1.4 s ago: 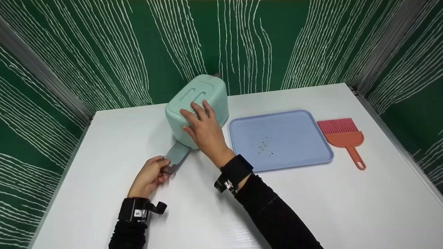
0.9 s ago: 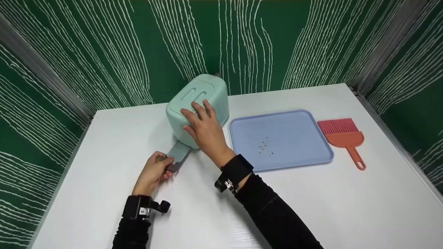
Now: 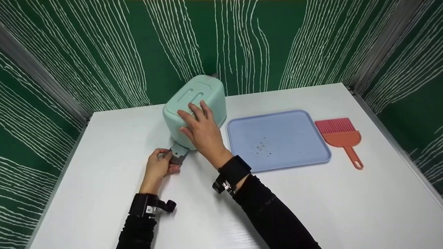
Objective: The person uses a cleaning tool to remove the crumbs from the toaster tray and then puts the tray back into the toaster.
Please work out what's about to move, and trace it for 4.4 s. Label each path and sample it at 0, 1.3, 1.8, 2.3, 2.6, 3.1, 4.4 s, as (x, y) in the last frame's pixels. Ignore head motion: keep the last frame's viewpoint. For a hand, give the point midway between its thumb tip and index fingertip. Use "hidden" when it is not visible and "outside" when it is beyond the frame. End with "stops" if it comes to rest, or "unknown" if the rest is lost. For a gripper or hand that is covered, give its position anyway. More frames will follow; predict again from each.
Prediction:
left hand: (180, 151) (188, 150) (188, 149) (190, 147) stops

